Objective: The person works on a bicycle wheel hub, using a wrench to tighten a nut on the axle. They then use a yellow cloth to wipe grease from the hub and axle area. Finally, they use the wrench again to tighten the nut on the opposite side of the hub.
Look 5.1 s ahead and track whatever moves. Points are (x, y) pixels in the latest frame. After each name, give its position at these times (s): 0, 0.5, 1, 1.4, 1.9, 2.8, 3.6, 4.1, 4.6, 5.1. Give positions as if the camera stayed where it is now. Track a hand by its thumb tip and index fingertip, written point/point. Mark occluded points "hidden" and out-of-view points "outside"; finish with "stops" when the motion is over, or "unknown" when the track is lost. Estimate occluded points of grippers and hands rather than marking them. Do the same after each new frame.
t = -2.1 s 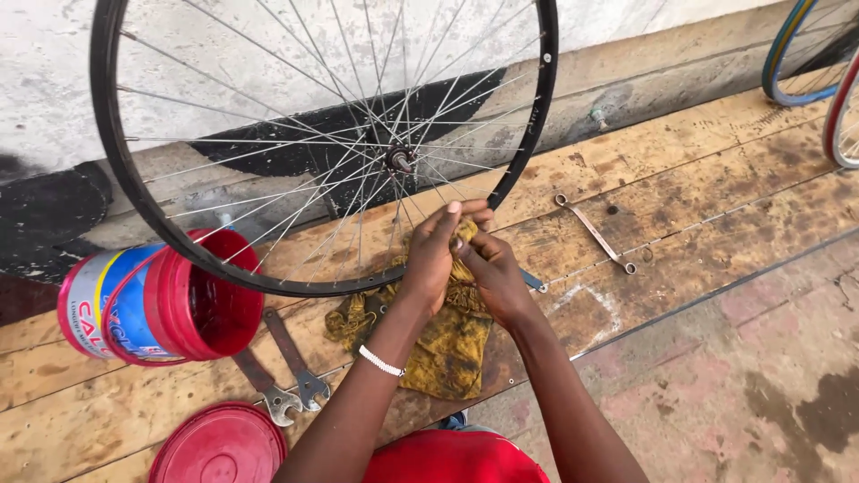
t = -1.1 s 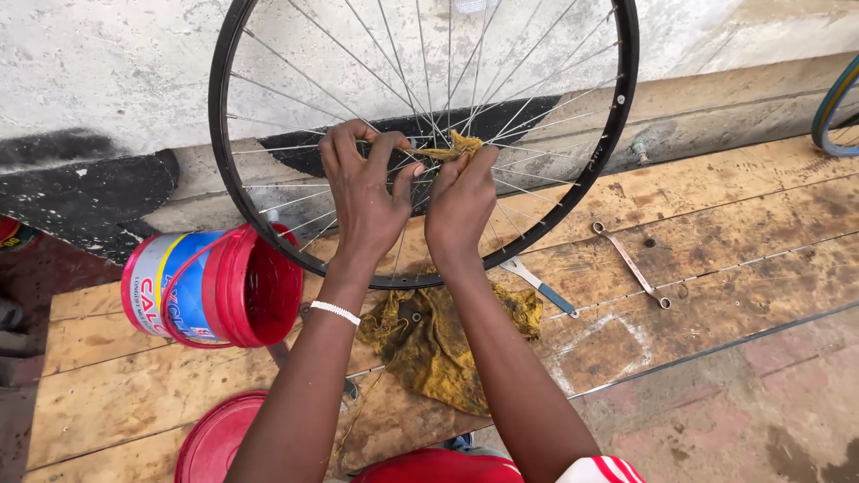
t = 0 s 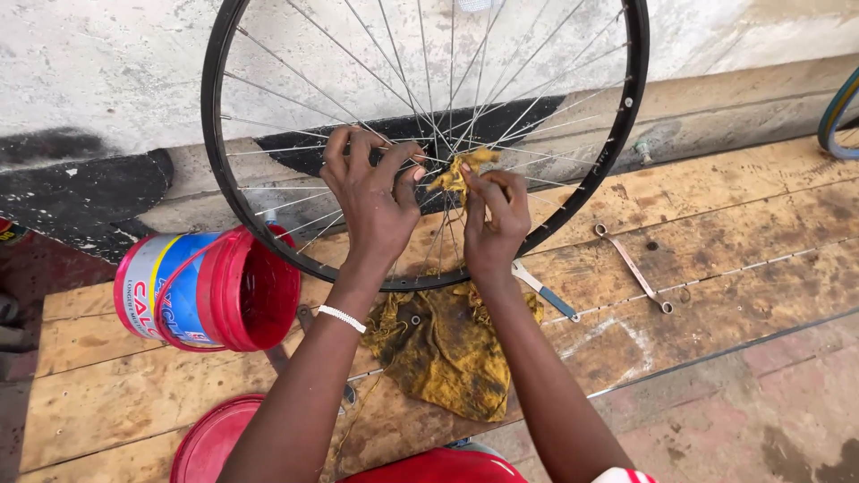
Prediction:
black-rimmed bicycle wheel: (442, 158) (441, 157) (443, 165) (445, 162) (448, 167) (453, 173) stops
small greasy yellow rag: (460, 172) (461, 167) (471, 176) (429, 169) (464, 204) (494, 219) (461, 244) (495, 272) (629, 247) (542, 239)
left hand: (419, 167)/(419, 159) (419, 165)/(419, 160) (420, 164)/(421, 160) (402, 177)/(418, 159) (417, 163)/(419, 158) (444, 218)/(438, 206) (456, 244)/(477, 243) (465, 252)/(459, 244) (468, 291)/(457, 282) (509, 203)/(548, 201)
right hand: (479, 178)/(467, 172) (473, 173)/(458, 163) (456, 191)/(458, 197) (454, 195)/(449, 173) (478, 206)/(474, 194) (504, 213)/(503, 199) (470, 286)/(474, 263) (533, 262)/(527, 247) (692, 217)/(682, 202) (579, 208)/(574, 195)

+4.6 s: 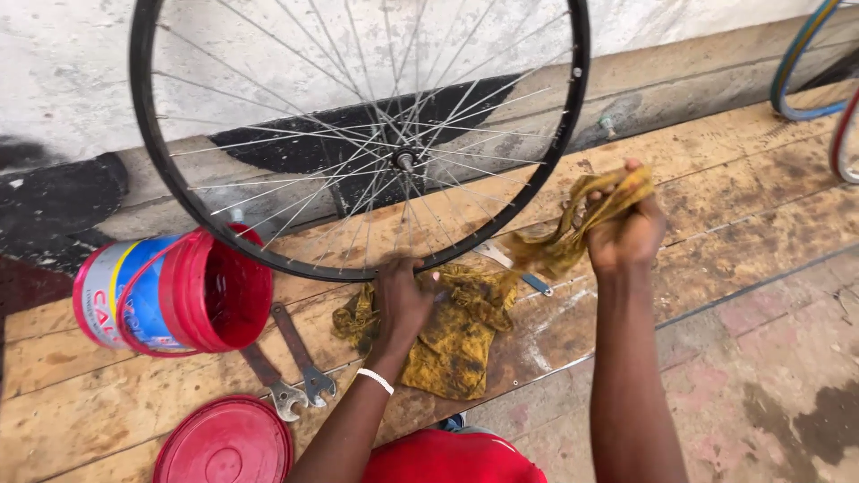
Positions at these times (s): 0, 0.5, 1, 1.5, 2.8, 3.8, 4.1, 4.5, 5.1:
black-rimmed bicycle wheel: (400, 154) (400, 154) (400, 154) (400, 154) (389, 141) (383, 142) (401, 152) (402, 145) (394, 128)
small greasy yellow rag: (584, 217) (497, 215) (467, 230) (450, 224) (389, 158) (364, 167) (447, 195) (412, 148) (339, 120)
left hand: (435, 274)/(424, 266) (462, 181)/(502, 177) (452, 187)/(467, 178) (389, 199)/(463, 191) (379, 180)/(369, 163) (375, 177)/(323, 137) (382, 182)/(343, 149) (385, 179)/(354, 156) (384, 179)/(352, 159)
right hand: (639, 183)/(628, 169) (530, 182)/(524, 169) (488, 262)/(515, 240) (474, 236)/(468, 205) (392, 155)/(387, 155) (351, 144)/(347, 140) (440, 180)/(440, 167) (423, 169)/(411, 159) (326, 113)/(332, 85)

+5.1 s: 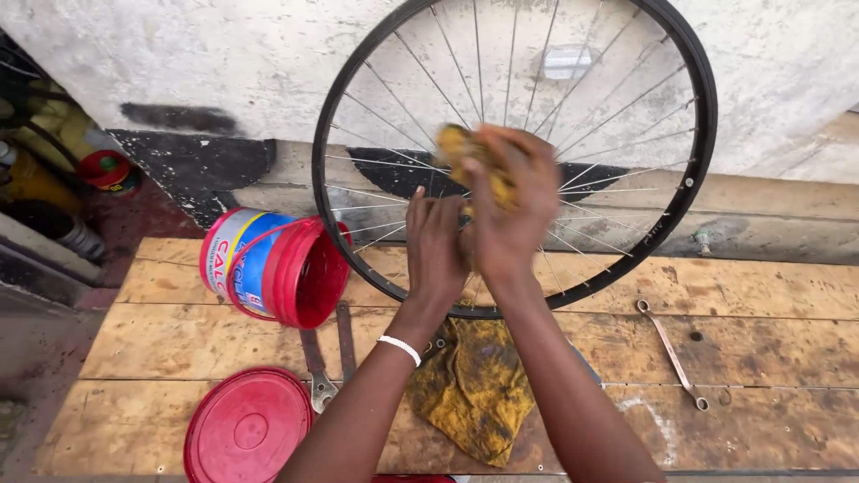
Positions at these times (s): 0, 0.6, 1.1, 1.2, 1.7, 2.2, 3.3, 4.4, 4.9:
black-rimmed bicycle wheel: (507, 185) (508, 204) (508, 204) (508, 204) (531, 204) (544, 221) (547, 223) (559, 220) (568, 216)
small greasy yellow rag: (476, 168) (478, 231) (530, 278) (542, 274) (536, 245) (588, 279) (598, 270) (581, 282) (584, 307)
left hand: (484, 225)/(462, 200) (466, 230)/(458, 220) (506, 271)/(500, 252) (451, 227)/(430, 210) (346, 134)/(337, 127) (499, 177)/(505, 184) (542, 196)/(542, 197) (552, 194)/(557, 201) (502, 94)/(496, 40)
right hand: (468, 160)/(481, 140) (500, 222)/(494, 203) (534, 281)/(529, 274) (559, 270)/(553, 260) (536, 220)/(533, 238) (587, 262)/(586, 278) (610, 254)/(603, 252) (614, 258)/(612, 265) (633, 281)/(623, 276)

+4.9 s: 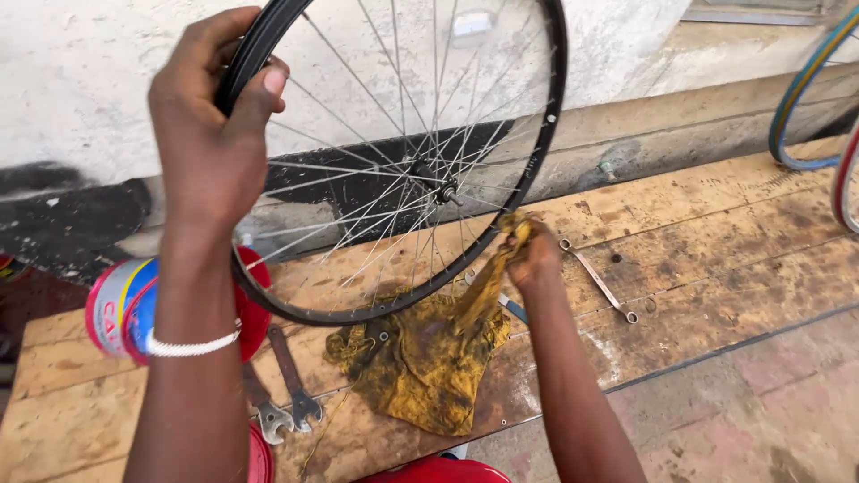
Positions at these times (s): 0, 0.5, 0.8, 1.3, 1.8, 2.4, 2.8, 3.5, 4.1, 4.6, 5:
black-rimmed bicycle wheel: (432, 180) (426, 189) (412, 197) (362, 255) (348, 313) (363, 275) (362, 269) (379, 273) (379, 273) (387, 276) (390, 281)
small greasy yellow rag: (497, 262) (576, 224) (575, 241) (521, 359) (441, 342) (411, 283) (401, 302) (428, 273) (430, 312) (426, 282) (422, 316)
left hand: (282, 72)/(257, 17) (268, 161)/(227, 146) (457, 232)/(389, 218) (300, 283)/(318, 276) (288, 299)/(315, 300) (329, 247)/(351, 257) (338, 243)/(362, 254) (361, 253)/(372, 257) (369, 260)/(378, 257) (374, 256)/(391, 263) (373, 266)/(386, 272)
right hand: (533, 225)/(523, 222) (601, 164)/(581, 163) (619, 190)/(605, 222) (531, 296)/(515, 300) (421, 345)/(420, 313) (407, 299)/(406, 301) (422, 317)/(419, 309) (416, 270)/(438, 238) (430, 316)/(440, 300) (422, 266)/(421, 260) (428, 317)/(424, 308)

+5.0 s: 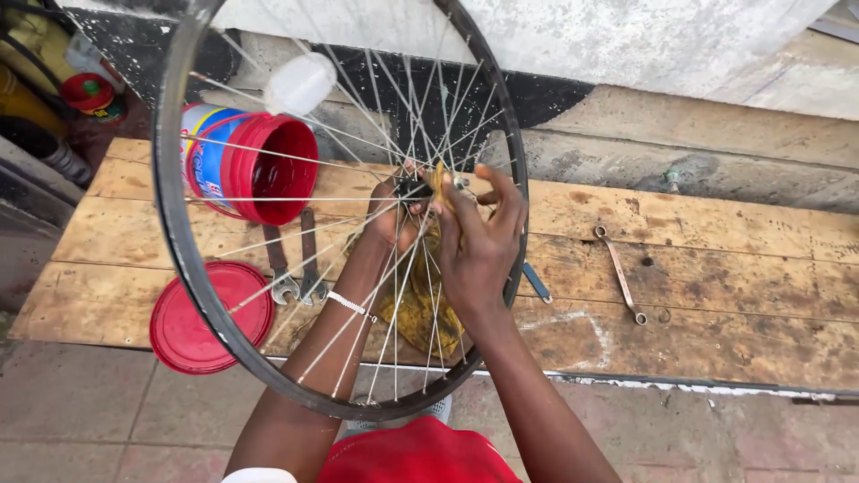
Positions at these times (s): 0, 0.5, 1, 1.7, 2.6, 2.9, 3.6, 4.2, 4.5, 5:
black-rimmed bicycle wheel: (423, 189) (431, 188) (424, 193) (429, 180) (462, 129) (482, 128) (512, 117) stops
small greasy yellow rag: (443, 188) (476, 203) (454, 230) (493, 233) (509, 268) stops
small metal axle nut: hidden hidden hidden hidden hidden hidden hidden (408, 249) (389, 237) (420, 227)
left hand: (413, 167)/(422, 176) (420, 183)/(428, 181) (412, 190)/(419, 185) (416, 167)/(425, 164) (409, 114)/(404, 123) (447, 120)/(444, 116) (483, 114)/(488, 107) (391, 181)/(390, 177) (381, 239)/(384, 234) (421, 229)/(420, 233)
right hand: (448, 197)/(447, 190) (478, 175)/(482, 166) (451, 232)/(444, 208) (526, 214)/(518, 198) (524, 305)/(534, 281) (570, 256)/(557, 261) (552, 239)/(554, 231) (522, 238)/(523, 235) (401, 254)/(400, 248) (448, 247)/(449, 240)

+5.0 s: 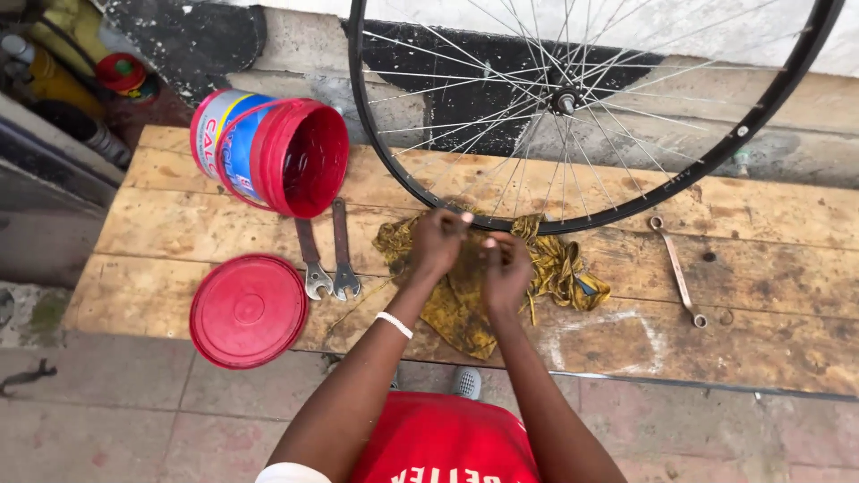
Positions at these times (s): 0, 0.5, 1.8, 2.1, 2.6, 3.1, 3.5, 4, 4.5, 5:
small greasy yellow rag: (557, 264) (552, 257) (543, 250) (534, 251) (538, 243) (534, 238) (535, 238) (535, 231) (540, 254) (540, 254)
small metal axle nut: (463, 221) (536, 253) (522, 235) (531, 236) (528, 236) (526, 239) (527, 241) (523, 233) (599, 191) (588, 90)
left hand: (463, 222)/(461, 226) (535, 249)/(528, 251) (516, 229)/(512, 228) (519, 228)/(525, 236) (525, 225)/(530, 235) (523, 231)/(526, 242) (525, 231)/(527, 240) (521, 230)/(524, 243) (466, 158)/(458, 149) (361, 5)/(358, 1)
right hand: (492, 242)/(493, 235) (559, 258)/(573, 247) (560, 243)/(559, 239) (544, 240)/(544, 232) (529, 243)/(529, 232) (536, 226)/(533, 244) (535, 246)/(540, 228) (533, 231)/(529, 238) (601, 197)/(590, 187) (600, 91)/(579, 118)

